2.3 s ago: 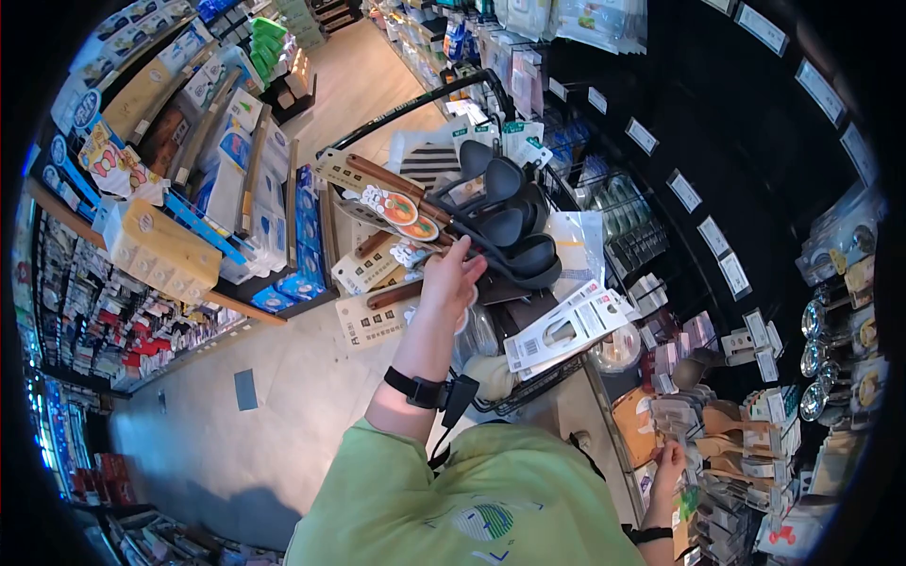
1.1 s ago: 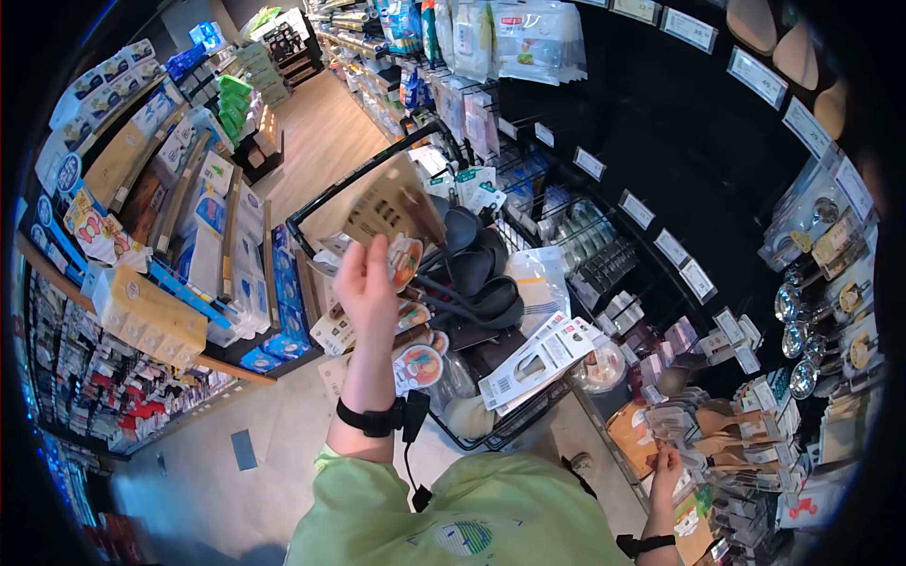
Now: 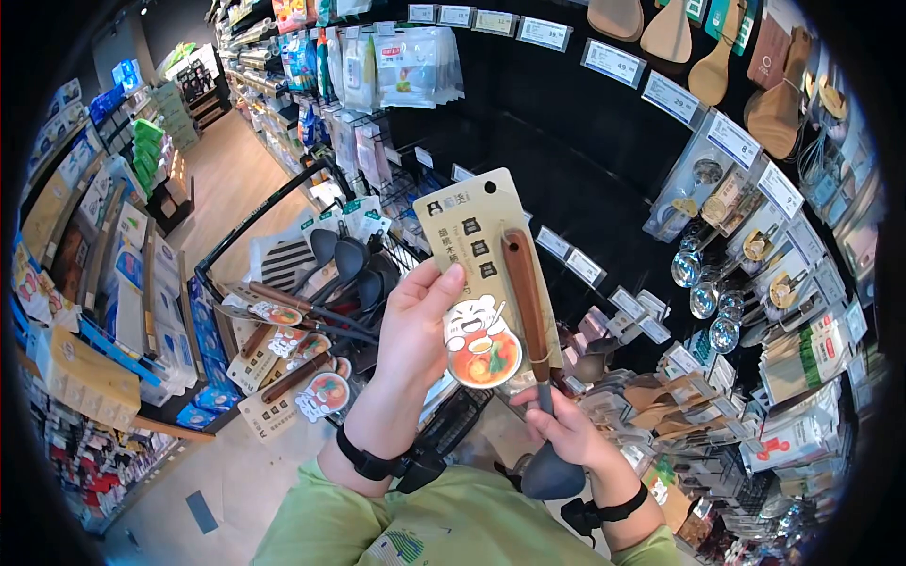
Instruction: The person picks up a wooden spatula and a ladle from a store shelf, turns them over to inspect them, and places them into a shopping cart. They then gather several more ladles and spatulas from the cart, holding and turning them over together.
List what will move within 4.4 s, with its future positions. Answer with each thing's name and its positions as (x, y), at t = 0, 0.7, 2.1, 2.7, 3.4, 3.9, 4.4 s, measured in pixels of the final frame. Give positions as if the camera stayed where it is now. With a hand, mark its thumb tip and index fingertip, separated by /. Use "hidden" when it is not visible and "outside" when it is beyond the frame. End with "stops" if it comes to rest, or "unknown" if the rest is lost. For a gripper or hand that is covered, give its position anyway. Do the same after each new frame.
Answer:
black ladle with wooden handle on tan card: (527, 333) (602, 312) (591, 322) (554, 353) (582, 424) (572, 441) (574, 418)
left hand: (457, 270)/(470, 254) (549, 426)/(549, 391) (518, 432)/(528, 414) (539, 392)/(544, 388) (552, 441)/(561, 445) (551, 461)/(555, 456) (572, 414)/(574, 407)
right hand: (528, 419)/(515, 403) (570, 382)/(565, 368) (649, 364)/(638, 334) (571, 393)/(572, 374) (619, 427)/(650, 412) (613, 445)/(618, 434) (604, 429)/(611, 416)

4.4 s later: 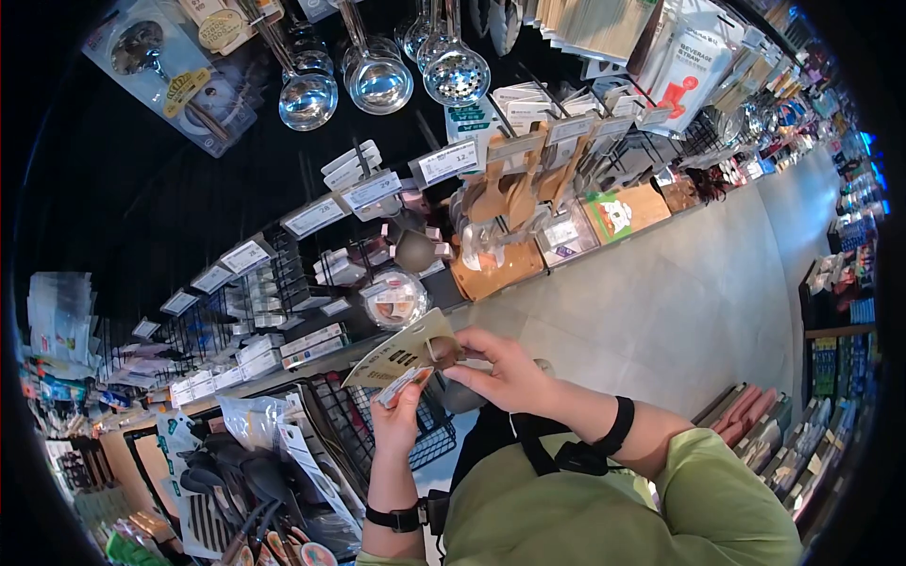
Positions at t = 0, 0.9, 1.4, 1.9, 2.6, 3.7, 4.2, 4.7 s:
black ladle with wooden handle on tan card: (432, 365) (367, 366) (338, 394) (307, 432) (328, 452) (320, 444) (298, 443) (284, 361)
price tag in clear holder: (446, 161) (446, 161) (448, 164) (446, 162) (429, 256) (364, 326) hidden hidden
left hand: (415, 386)/(412, 369) (406, 375)/(383, 355) (380, 396)/(350, 374) (343, 431)/(315, 413) (346, 460)/(330, 451) (337, 458)/(321, 451) (357, 443)/(344, 424) (337, 379)/(328, 356)
right hand: (453, 374)/(444, 348) (441, 279)/(422, 263) (479, 171)/(470, 176) (469, 170)/(466, 171) (438, 233)/(434, 238) (374, 334)/(373, 335) (265, 419)/(252, 402) (252, 302)/(251, 307)

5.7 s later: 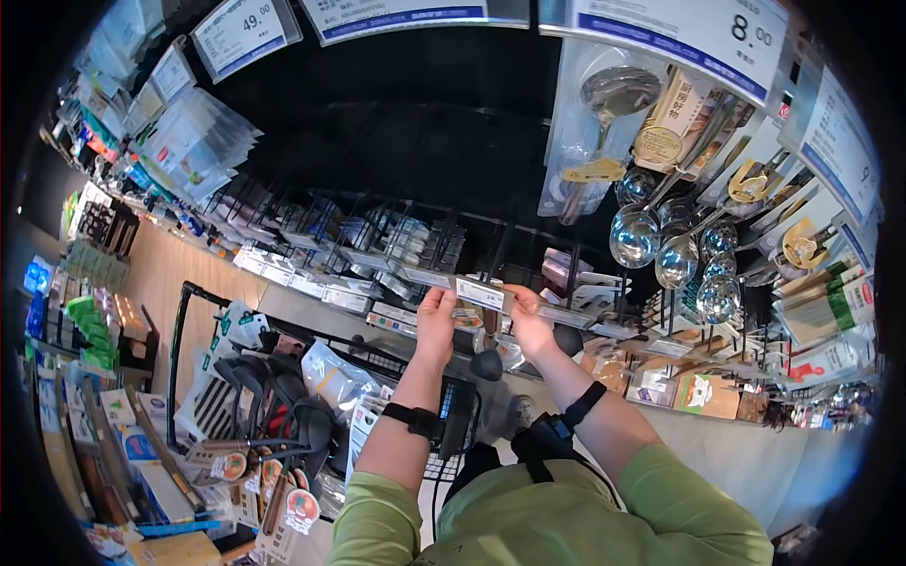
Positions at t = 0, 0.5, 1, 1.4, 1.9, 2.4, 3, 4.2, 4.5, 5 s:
black ladle with wooden handle on tan card: (481, 320) (481, 315) (480, 307) (479, 281) (490, 265) stops
black ladle with wooden handle on tan card: hidden hidden hidden hidden (246, 451) (246, 451) (248, 450) (182, 446) (207, 402) (259, 394)
left hand: (451, 289)/(459, 286) (452, 277)/(457, 274) (460, 265)/(462, 262) (442, 316)/(442, 306) (429, 416)/(433, 405) (245, 446)/(252, 443) (247, 437)/(249, 438) (198, 464)/(190, 468) (222, 469)/(205, 418) (269, 475)/(276, 434)
right hand: (505, 295)/(496, 291) (501, 286)/(501, 278) (506, 272)/(509, 269) (499, 265)/(503, 264) (517, 272)/(518, 255) (517, 314)/(514, 302) (552, 328)/(546, 319) (454, 385)/(448, 385) (368, 404)/(352, 393) (297, 419)/(292, 393)

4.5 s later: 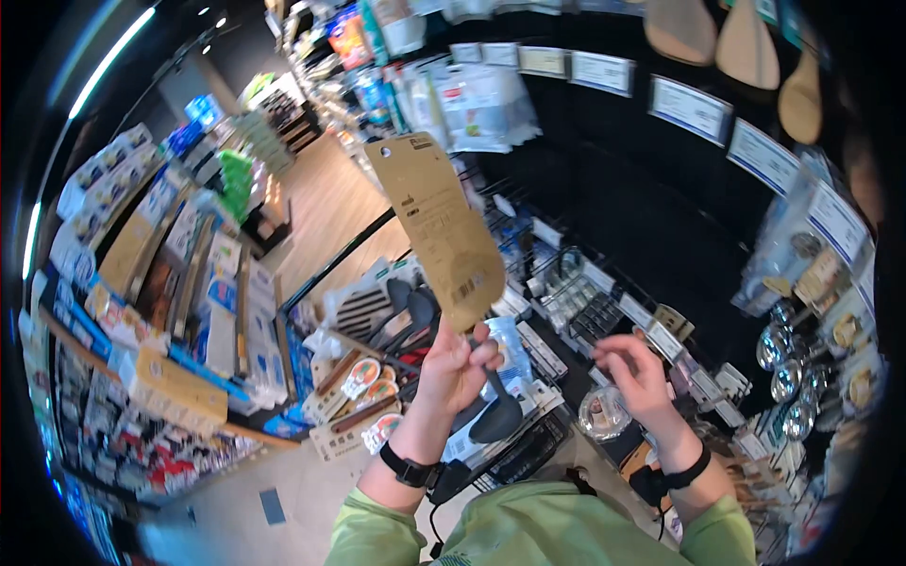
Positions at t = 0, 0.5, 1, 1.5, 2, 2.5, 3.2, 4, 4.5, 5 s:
black ladle with wooden handle on tan card: (665, 328) (665, 328) (665, 328) (665, 328) (665, 328) (665, 328) (665, 328) (647, 358) (624, 416) (684, 345)
black ladle with wooden handle on tan card: (460, 290) (547, 306) (562, 316) (585, 323) (627, 340) (623, 339) (557, 325) (453, 368) (432, 365) (444, 336)
left hand: (463, 342)/(465, 298) (526, 364)/(560, 337) (545, 368)/(572, 345) (560, 379)/(586, 357) (608, 385)/(635, 371) (605, 389)/(636, 372) (577, 389)/(587, 364) (487, 407)/(472, 370) (451, 398)/(442, 370) (456, 398)/(464, 375)
right hand: (611, 357)/(602, 345) (611, 327)/(601, 313) (628, 331)/(615, 322) (644, 344)/(632, 330) (680, 362)/(674, 348) (676, 369)/(671, 354) (649, 391)/(650, 374) (658, 354)/(663, 345) (617, 419)/(621, 395) (714, 312)/(670, 261)

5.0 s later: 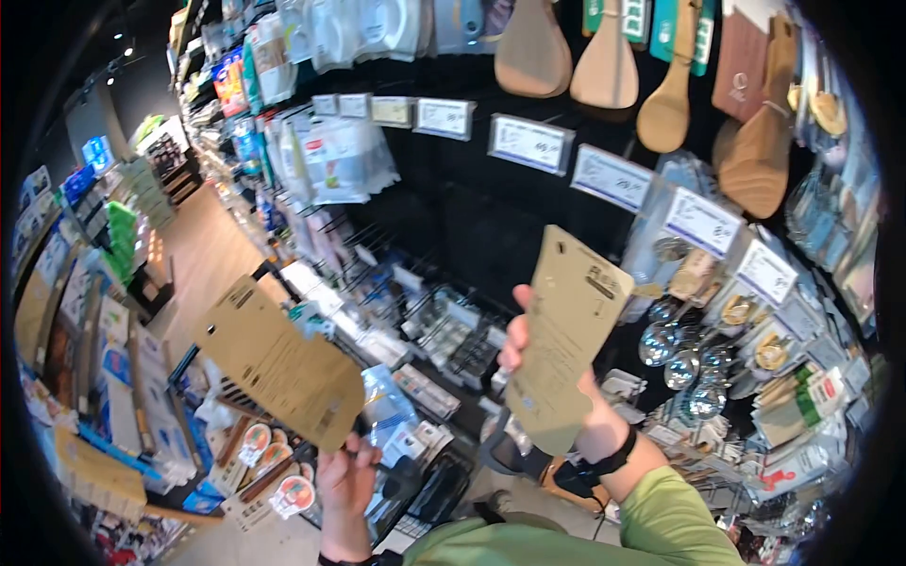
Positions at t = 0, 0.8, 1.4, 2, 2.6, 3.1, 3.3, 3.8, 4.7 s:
black ladle with wooden handle on tan card: (552, 368) (537, 361) (322, 433) (209, 543) (173, 563) (154, 531) (150, 526) (141, 527) (152, 521)
black ladle with wooden handle on tan card: (314, 396) (319, 405) (289, 440) (220, 523) (192, 546) (182, 518) (180, 517) (174, 532) (185, 526)
black ladle with wooden handle on tan card: hidden hidden (258, 424) (258, 424) (249, 406) (233, 384) (235, 386) (235, 382) (244, 378)
left hand: (335, 456)/(338, 432) (333, 470)/(354, 455) (322, 481)/(299, 445) (253, 523)/(235, 515) (213, 539)/(208, 537) (204, 519)/(197, 514) (204, 520)/(197, 516) (191, 530)/(179, 525) (202, 525)/(196, 518)
right hand: (566, 337)/(517, 295) (562, 316)/(486, 306) (278, 421)/(260, 382) (189, 499)/(166, 471) (269, 425)/(269, 422) (262, 428)/(265, 430) (263, 430)/(266, 433) (261, 425)/(260, 426) (271, 422)/(270, 420)

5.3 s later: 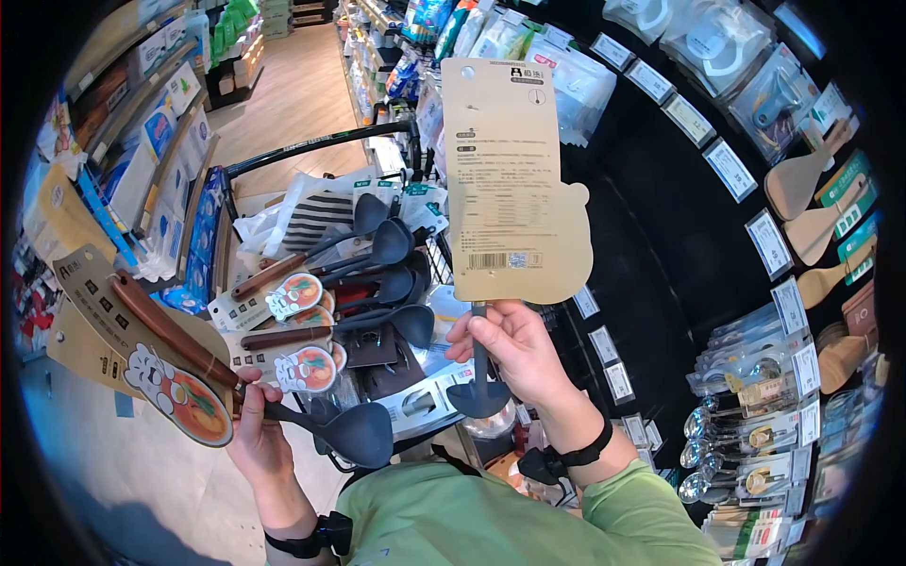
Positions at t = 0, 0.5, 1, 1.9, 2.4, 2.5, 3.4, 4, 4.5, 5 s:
black ladle with wooden handle on tan card: (177, 361) (207, 363) (222, 368) (235, 359) (235, 356) (237, 357) (241, 362) (246, 358) stops
black ladle with wooden handle on tan card: (219, 371) (251, 363) (255, 361) (270, 355) (265, 354) (267, 355) (270, 357) (274, 356) stops
black ladle with wooden handle on tan card: (495, 252) (526, 261) (533, 273) (549, 287) (546, 294) (545, 296) (545, 300) (547, 303) (549, 305) hidden
left hand: (249, 387)/(233, 365) (278, 376)/(268, 359) (290, 377)/(271, 361) (303, 373)/(288, 360) (301, 376)/(278, 354) (302, 377)/(289, 363) (304, 379)/(285, 360) (309, 377)/(294, 363) stops
right hand: (475, 319)/(460, 306) (502, 327)/(486, 313) (507, 340)/(489, 324) (518, 354)/(502, 338) (516, 360)/(499, 347) stops

